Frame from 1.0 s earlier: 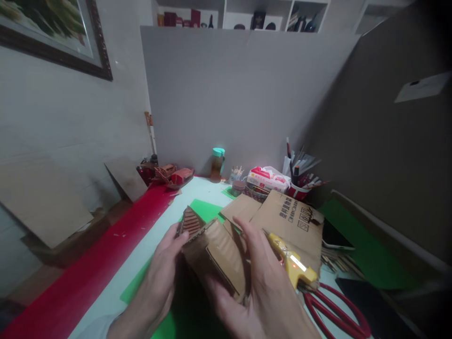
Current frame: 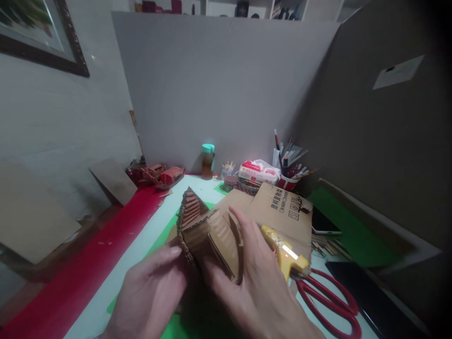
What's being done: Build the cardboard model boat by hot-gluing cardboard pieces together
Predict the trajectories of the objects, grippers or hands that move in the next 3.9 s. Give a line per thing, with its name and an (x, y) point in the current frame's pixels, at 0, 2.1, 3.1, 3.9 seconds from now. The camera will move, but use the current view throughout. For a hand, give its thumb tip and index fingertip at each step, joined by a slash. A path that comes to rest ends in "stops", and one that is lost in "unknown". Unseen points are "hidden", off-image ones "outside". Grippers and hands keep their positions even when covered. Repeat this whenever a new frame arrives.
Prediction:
cardboard model boat: (210, 243) (215, 298) (212, 312) (201, 300)
left hand: (182, 236)/(194, 211) (213, 258)/(228, 258) (213, 263)/(231, 284) (218, 284)/(224, 288)
right hand: (212, 250)/(226, 209) (223, 253)/(213, 229) (227, 270)/(206, 259) (207, 326)/(193, 326)

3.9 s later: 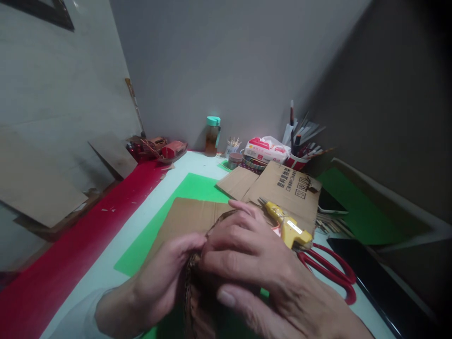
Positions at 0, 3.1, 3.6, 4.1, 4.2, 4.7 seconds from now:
cardboard model boat: (206, 264) (214, 198) (204, 204) (199, 207) (202, 205) (180, 209)
left hand: (224, 250)/(231, 254) (196, 223)/(181, 168) (198, 223)/(184, 174) (183, 231)/(157, 186) (188, 228)/(157, 181) (169, 197)/(190, 192)
right hand: (213, 287)/(198, 286) (245, 230)/(278, 169) (232, 235)/(266, 168) (232, 241)/(268, 169) (234, 239)/(269, 169) (250, 243)/(283, 174)

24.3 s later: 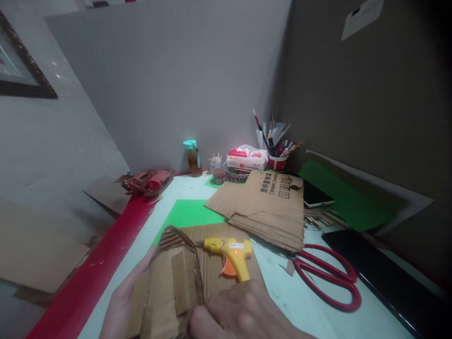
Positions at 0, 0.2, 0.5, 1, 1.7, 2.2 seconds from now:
cardboard model boat: (168, 287) (169, 288) (168, 288) (167, 269) (199, 264) (211, 320)
left hand: (169, 264)/(178, 246) (168, 260)/(182, 245) (168, 252)/(185, 244) (146, 245)/(161, 229) (161, 249)/(176, 239) (176, 294)/(201, 253)

